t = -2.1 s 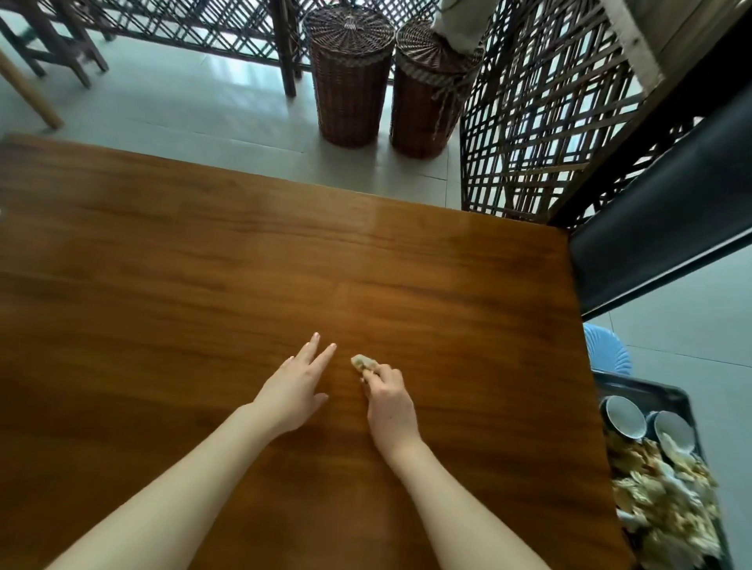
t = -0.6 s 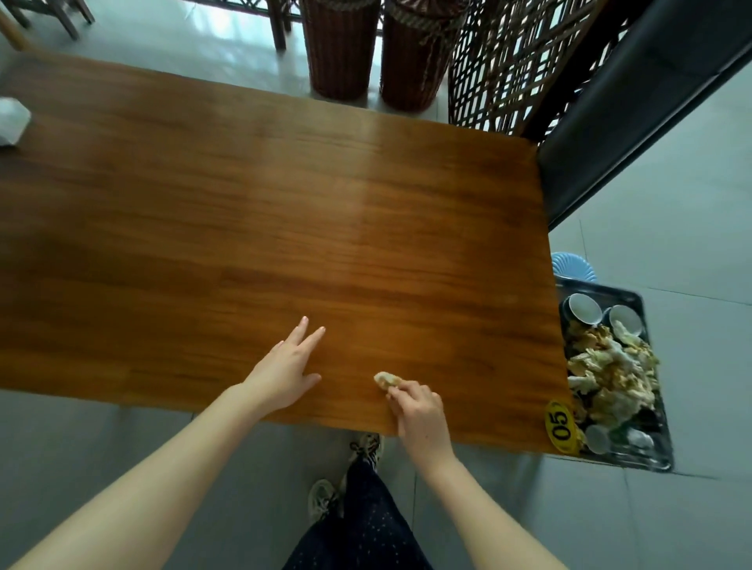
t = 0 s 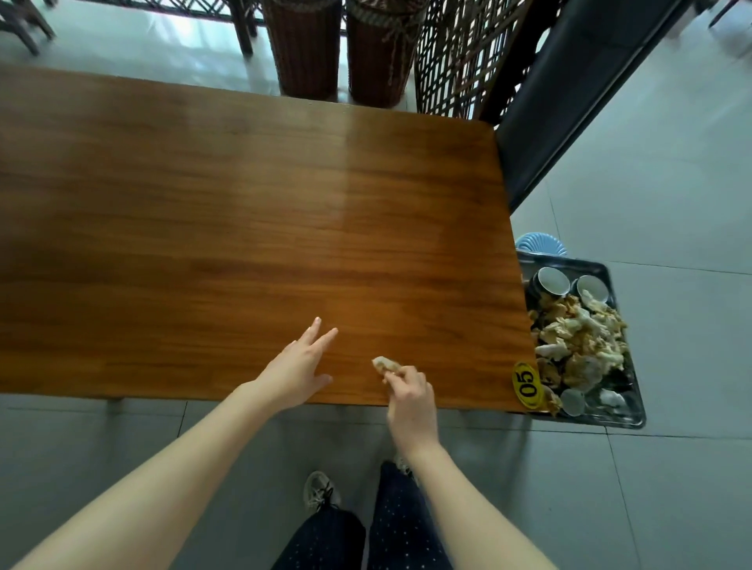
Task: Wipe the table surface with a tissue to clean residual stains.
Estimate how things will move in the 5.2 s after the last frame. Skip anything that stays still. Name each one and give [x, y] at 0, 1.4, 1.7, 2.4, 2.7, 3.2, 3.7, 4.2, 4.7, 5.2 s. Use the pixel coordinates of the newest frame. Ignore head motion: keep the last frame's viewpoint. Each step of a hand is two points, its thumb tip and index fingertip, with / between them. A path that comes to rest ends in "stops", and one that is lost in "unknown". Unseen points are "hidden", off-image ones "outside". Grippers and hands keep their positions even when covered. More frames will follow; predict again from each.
small crumpled stained tissue: [385, 365] [447, 307] [455, 269] [388, 289] [441, 220] [403, 203] [377, 208] [387, 173] [388, 152] [384, 131]
left hand: [332, 376]/[338, 323] [403, 304]/[389, 264] [388, 285]/[377, 246] [376, 263]/[367, 229] [358, 247]/[351, 212] [348, 235]/[341, 201] [347, 214]/[342, 183] [356, 186]/[353, 157] [363, 173]/[358, 149] [359, 173]/[357, 152]
right hand: [394, 389]/[386, 375] [463, 322]/[448, 315] [459, 285]/[450, 275] [402, 304]/[389, 291] [445, 232]/[441, 228] [410, 213]/[404, 211] [391, 219]/[379, 210] [398, 182]/[390, 177] [397, 159]/[388, 156] [389, 139]/[384, 134]

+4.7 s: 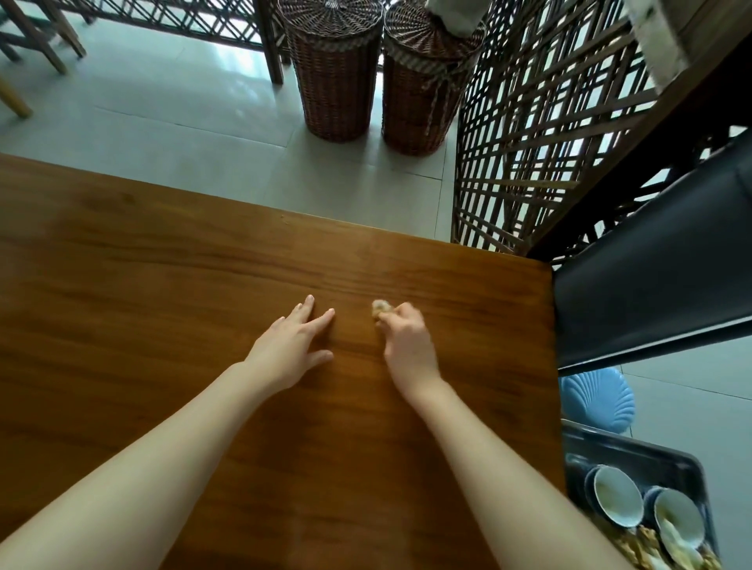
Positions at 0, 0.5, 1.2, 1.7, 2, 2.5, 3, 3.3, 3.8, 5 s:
small crumpled stained tissue: [381, 309] [381, 274] [384, 263] [393, 347] [496, 401] [423, 555] outside outside outside [698, 519]
left hand: [334, 348]/[334, 301] [329, 341]/[334, 300] [326, 339]/[334, 301] [328, 334]/[331, 300] [354, 400]/[359, 346] outside/[381, 514] outside outside outside outside
right hand: [391, 323]/[380, 313] [385, 287]/[379, 275] [399, 281]/[389, 263] [399, 376]/[393, 353] [511, 438]/[506, 419] outside outside outside outside outside

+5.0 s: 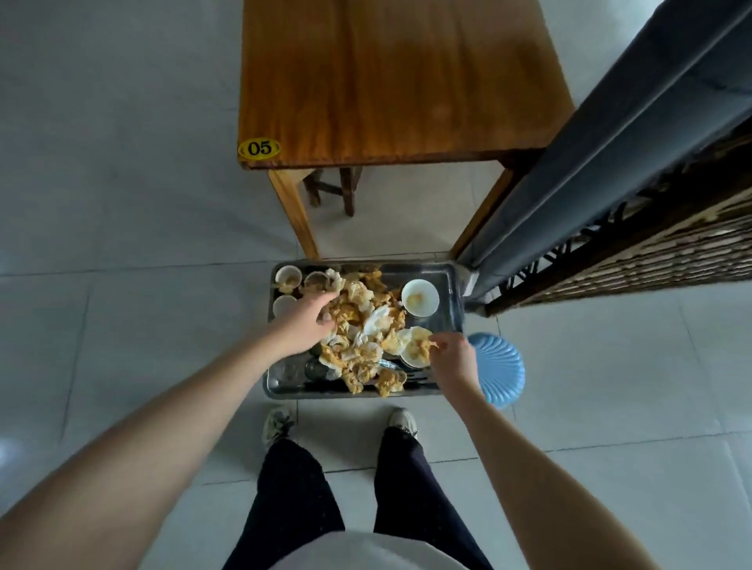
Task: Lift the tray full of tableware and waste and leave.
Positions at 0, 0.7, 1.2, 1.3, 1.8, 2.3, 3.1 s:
small crumpled stained tissue: [425, 347] [420, 347] [420, 347] [420, 347] [420, 347] [418, 346] [440, 365]
metal tray of tableware and waste: [364, 329] [364, 329] [364, 329] [364, 329] [370, 330] [373, 330] [377, 351]
left hand: [335, 318]/[336, 287] [338, 351]/[330, 320] [263, 335]/[259, 318] [252, 339]/[248, 321] [276, 347]/[275, 319] [287, 345]/[275, 316] [276, 362]/[256, 328]
right hand: [436, 348]/[428, 339] [445, 364]/[445, 338] [442, 339]/[446, 315] [444, 328]/[453, 305] [448, 335]/[458, 304] [451, 324]/[459, 304] [483, 339]/[488, 310]

